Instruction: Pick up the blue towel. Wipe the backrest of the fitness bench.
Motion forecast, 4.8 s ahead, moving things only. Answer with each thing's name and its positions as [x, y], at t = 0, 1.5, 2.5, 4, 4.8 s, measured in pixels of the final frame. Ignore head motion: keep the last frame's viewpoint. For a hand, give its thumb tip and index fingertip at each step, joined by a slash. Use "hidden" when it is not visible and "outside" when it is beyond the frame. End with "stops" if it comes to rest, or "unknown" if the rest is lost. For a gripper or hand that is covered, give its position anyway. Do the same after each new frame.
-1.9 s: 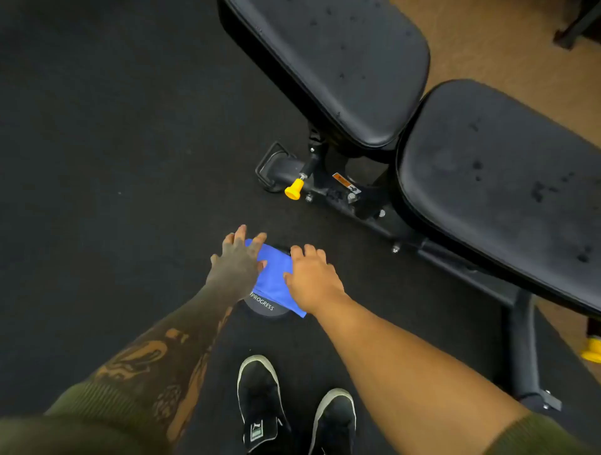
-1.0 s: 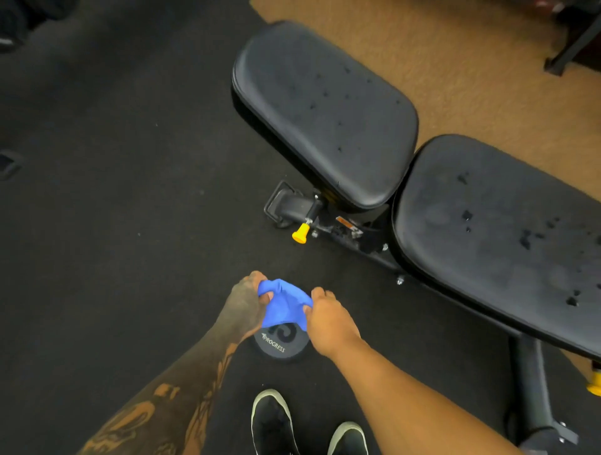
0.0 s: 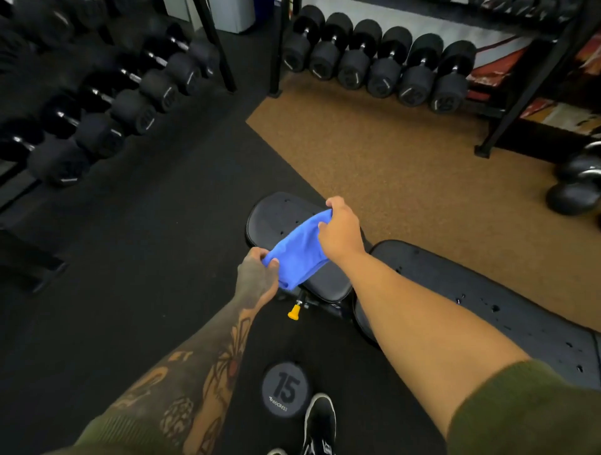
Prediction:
blue towel: [300, 250] [284, 218] [290, 217] [314, 235] [315, 233]
left hand: [270, 261]/[272, 260] [257, 201]/[266, 198] [259, 200]/[268, 197] [279, 212]/[281, 195] [284, 215]/[284, 195]
right hand: [329, 225]/[328, 203] [272, 210]/[283, 195] [281, 210]/[293, 194] [307, 229]/[320, 213] [305, 227]/[320, 211]

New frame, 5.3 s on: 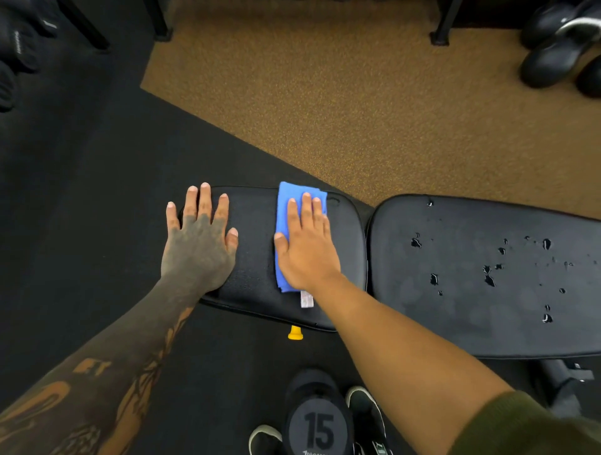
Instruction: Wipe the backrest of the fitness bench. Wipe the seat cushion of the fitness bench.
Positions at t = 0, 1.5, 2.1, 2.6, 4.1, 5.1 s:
blue towel: [300, 236] [329, 245] [338, 261] [346, 254] [373, 243] [413, 276]
left hand: [232, 229]/[219, 193] [264, 241]/[256, 207] [270, 247]/[262, 213] [287, 256]/[280, 223] [338, 252]/[332, 226] [371, 261]/[362, 231]
right hand: [281, 231]/[297, 199] [313, 238]/[327, 209] [321, 255]/[338, 226] [334, 247]/[349, 220] [381, 224]/[385, 225] [398, 274]/[401, 243]

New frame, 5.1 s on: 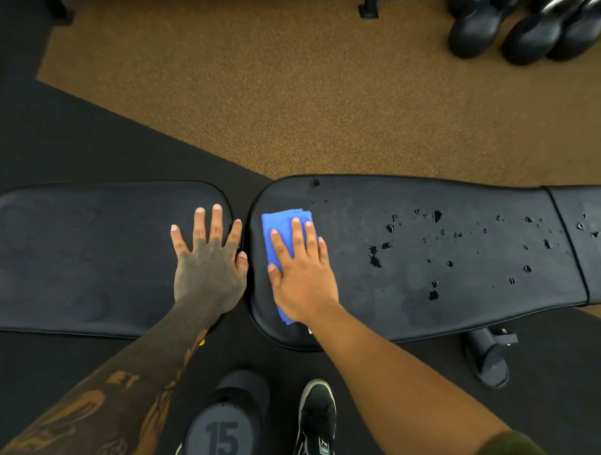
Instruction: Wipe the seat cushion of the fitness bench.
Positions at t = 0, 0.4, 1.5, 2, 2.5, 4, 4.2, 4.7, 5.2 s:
blue towel: [290, 265] [294, 252] [310, 263] [317, 243] [329, 229] [347, 233] [348, 232] [356, 242] [362, 250]
left hand: [241, 253]/[233, 220] [242, 254]/[233, 221] [247, 251]/[240, 219] [255, 246]/[250, 215] [267, 248]/[260, 215] [289, 251]/[278, 220] [296, 249]/[287, 220] [305, 247]/[293, 216] [315, 249]/[302, 218]
right hand: [273, 264]/[277, 229] [275, 247]/[283, 215] [293, 256]/[304, 224] [301, 237]/[312, 207] [313, 223]/[321, 195] [334, 231]/[336, 201] [329, 230]/[334, 198] [336, 242]/[341, 209] [345, 249]/[350, 217]

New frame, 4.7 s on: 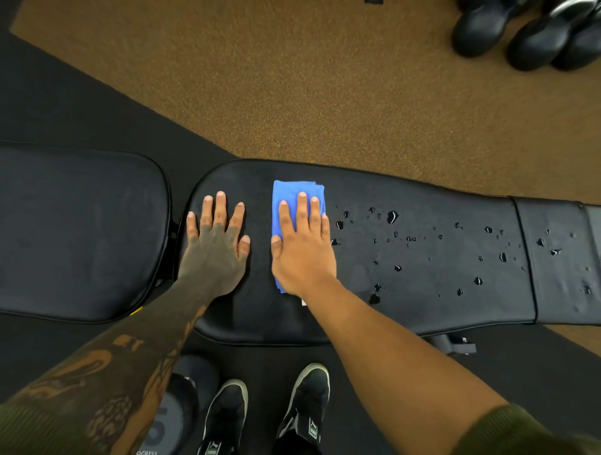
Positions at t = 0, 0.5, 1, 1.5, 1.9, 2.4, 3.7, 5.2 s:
blue towel: [299, 236] [304, 245] [316, 252] [317, 268] [324, 285] [331, 288] [369, 268] [377, 230]
left hand: [245, 236]/[237, 201] [254, 239]/[245, 205] [259, 235]/[251, 202] [263, 238]/[253, 204] [264, 240]/[256, 205] [270, 244]/[263, 209] [297, 251]/[286, 217] [300, 232]/[290, 200]
right hand: [277, 234]/[287, 200] [285, 242]/[296, 209] [296, 249]/[309, 216] [298, 262]/[309, 228] [311, 285]/[318, 250] [319, 291]/[326, 255] [352, 269]/[360, 234] [365, 231]/[373, 200]

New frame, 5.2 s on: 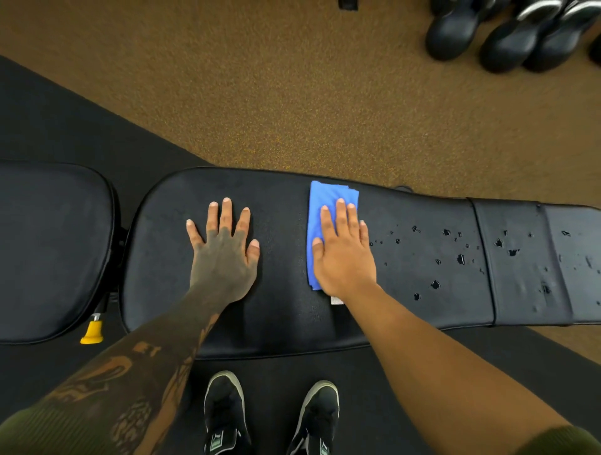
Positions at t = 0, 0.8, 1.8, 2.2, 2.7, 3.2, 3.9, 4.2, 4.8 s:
blue towel: [332, 235] [344, 222] [363, 235] [378, 243] [378, 235] [389, 245] [408, 237] [403, 253] [418, 275]
left hand: [252, 240]/[242, 208] [275, 239]/[267, 208] [315, 237]/[307, 205] [315, 239]/[309, 206] [320, 239]/[312, 206] [335, 243]/[328, 210] [340, 243]/[328, 211] [346, 245]/[335, 213] [355, 249]/[346, 217]
right hand: [320, 237]/[328, 206] [327, 224]/[338, 193] [346, 238]/[359, 204] [365, 247]/[369, 214] [364, 221]/[373, 191] [374, 248]/[378, 217] [395, 237]/[398, 208] [392, 260]/[389, 228] [407, 283]/[404, 250]

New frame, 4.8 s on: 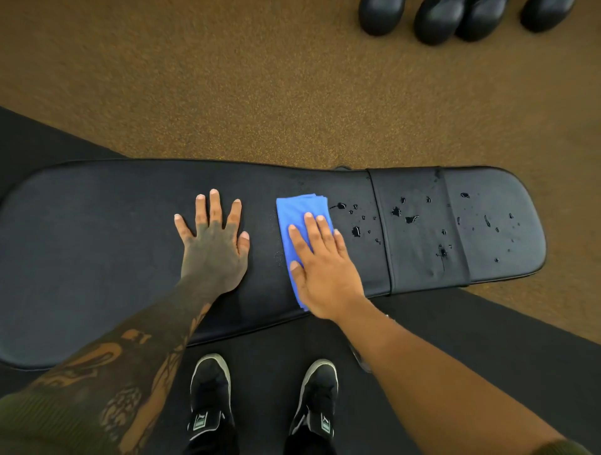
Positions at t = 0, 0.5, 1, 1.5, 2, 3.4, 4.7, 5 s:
blue towel: [308, 250] [321, 244] [328, 239] [337, 240] [349, 227] [365, 231] [392, 219] [395, 207]
left hand: [242, 232]/[233, 199] [264, 228]/[261, 196] [268, 229]/[264, 196] [282, 227]/[278, 193] [299, 227]/[292, 195] [306, 219]/[296, 188] [342, 232]/[334, 199] [347, 232]/[337, 199]
right hand: [295, 260]/[295, 226] [307, 254]/[308, 219] [315, 249]/[314, 217] [320, 248]/[322, 215] [332, 234]/[331, 203] [351, 243]/[356, 203] [375, 219]/[380, 189] [376, 208]/[383, 176]

